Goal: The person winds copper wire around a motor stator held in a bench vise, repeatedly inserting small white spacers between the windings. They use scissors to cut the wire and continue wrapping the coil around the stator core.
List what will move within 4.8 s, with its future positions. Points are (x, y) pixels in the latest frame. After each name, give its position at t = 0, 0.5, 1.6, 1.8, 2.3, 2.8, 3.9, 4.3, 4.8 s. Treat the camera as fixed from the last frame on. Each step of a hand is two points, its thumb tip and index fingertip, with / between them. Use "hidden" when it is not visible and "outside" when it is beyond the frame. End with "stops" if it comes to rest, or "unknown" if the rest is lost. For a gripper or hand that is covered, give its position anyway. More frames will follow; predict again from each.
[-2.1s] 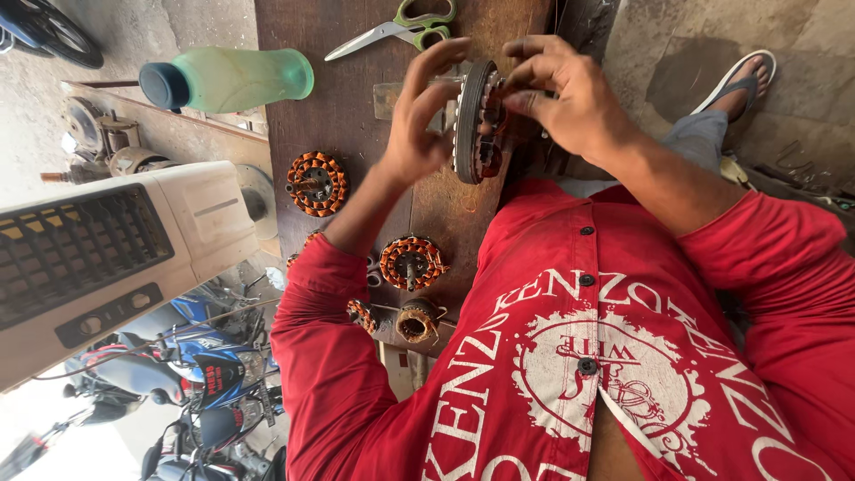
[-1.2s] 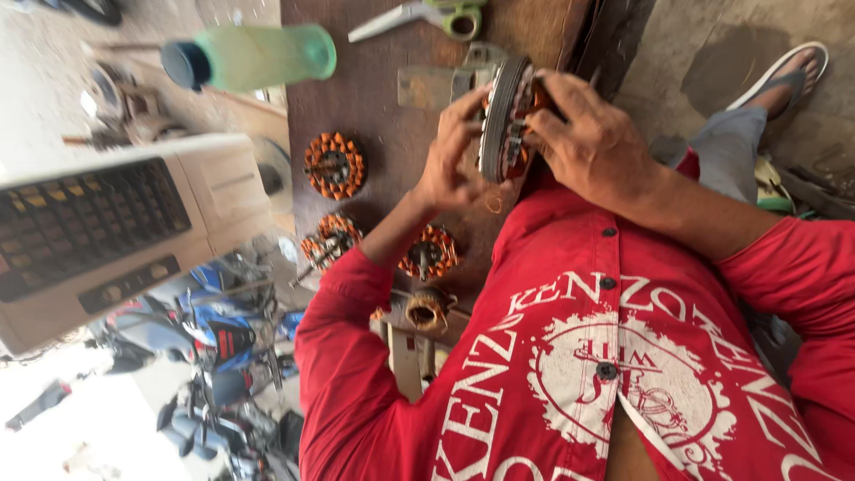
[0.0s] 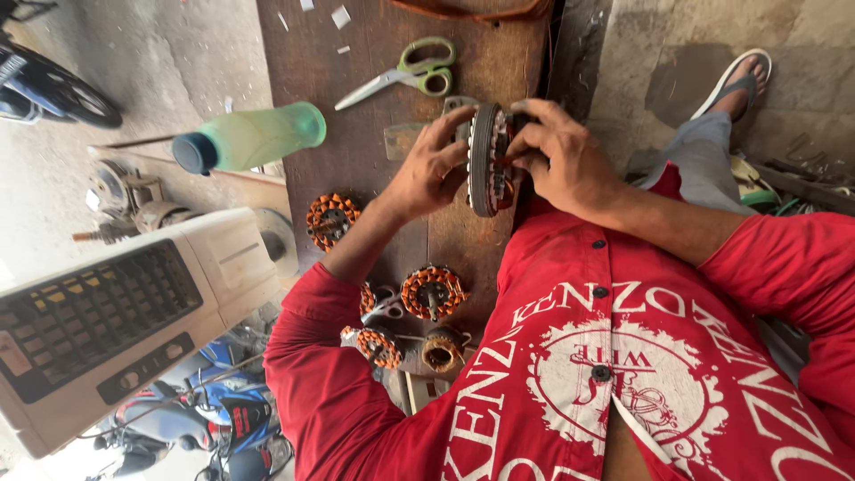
small white spacer: hidden hidden hidden hidden hidden hidden hidden (311, 21) (378, 74)
left hand: (471, 174)/(488, 143) (470, 176)/(486, 135) (486, 179)/(493, 141) (489, 178)/(493, 142) (467, 166)/(487, 136) (472, 162)/(486, 136) (364, 47)/(352, 33) (349, 40)/(336, 29) (459, 124)/(446, 78)
right hand: (518, 165)/(515, 154) (503, 170)/(507, 148) (503, 169)/(507, 157) (503, 169)/(507, 157) (509, 175)/(503, 157) (509, 173)/(507, 156) (549, 124)/(546, 104) (562, 114)/(560, 105) (487, 147)/(471, 113)

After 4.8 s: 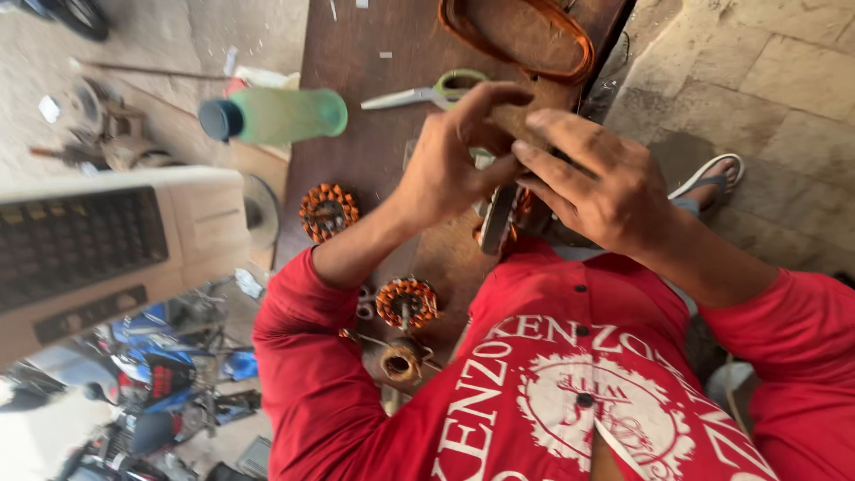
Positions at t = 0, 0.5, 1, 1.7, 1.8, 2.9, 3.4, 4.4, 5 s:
small white spacer: (426, 72) (537, 206) (531, 204) (524, 201) (531, 201) hidden hidden hidden hidden
left hand: (507, 150)/(507, 102) (513, 223)/(519, 205) (494, 258)/(502, 194) (494, 262)/(504, 200) (493, 262)/(503, 200) (481, 179)/(482, 155) (500, 189)/(506, 158) (499, 192)/(513, 154) (492, 177)/(483, 166)
right hand: (536, 184)/(535, 150) (543, 212)/(554, 196) (533, 212)/(529, 197) (534, 209)/(534, 194) (538, 208)/(537, 194) (545, 223)/(521, 197) (548, 187)/(532, 181) (534, 172)/(541, 158) (534, 185)/(537, 152)

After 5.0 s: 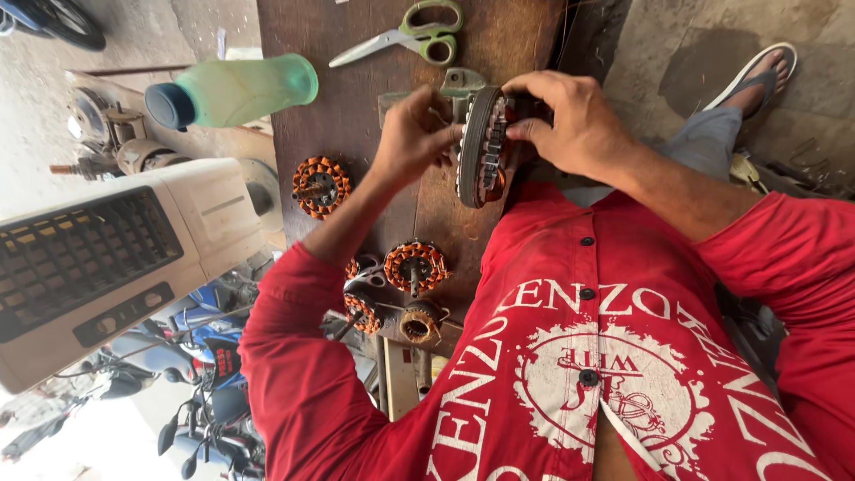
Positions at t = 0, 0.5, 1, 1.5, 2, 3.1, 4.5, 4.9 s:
motor stator with copper coils and white slot liners: (482, 147) (482, 147) (491, 135) (508, 135) (503, 133) (506, 133) (484, 142) (484, 142)
metal vise handle: hidden (558, 108) (567, 102) (567, 104) (570, 117) (562, 134) hidden hidden
left hand: (467, 129)/(456, 118) (431, 162)/(437, 126) (500, 209)/(455, 129) (508, 200)/(501, 163) (459, 118)/(479, 136) (482, 121)/(491, 144) (491, 203)/(474, 168) (489, 200)/(474, 167)
right hand: (511, 131)/(508, 91) (559, 120)/(574, 99) (550, 138)/(550, 99) (573, 136)/(565, 100) (572, 175)/(562, 166) (571, 154)/(577, 111) (500, 206)/(490, 180) (516, 193)/(510, 172)

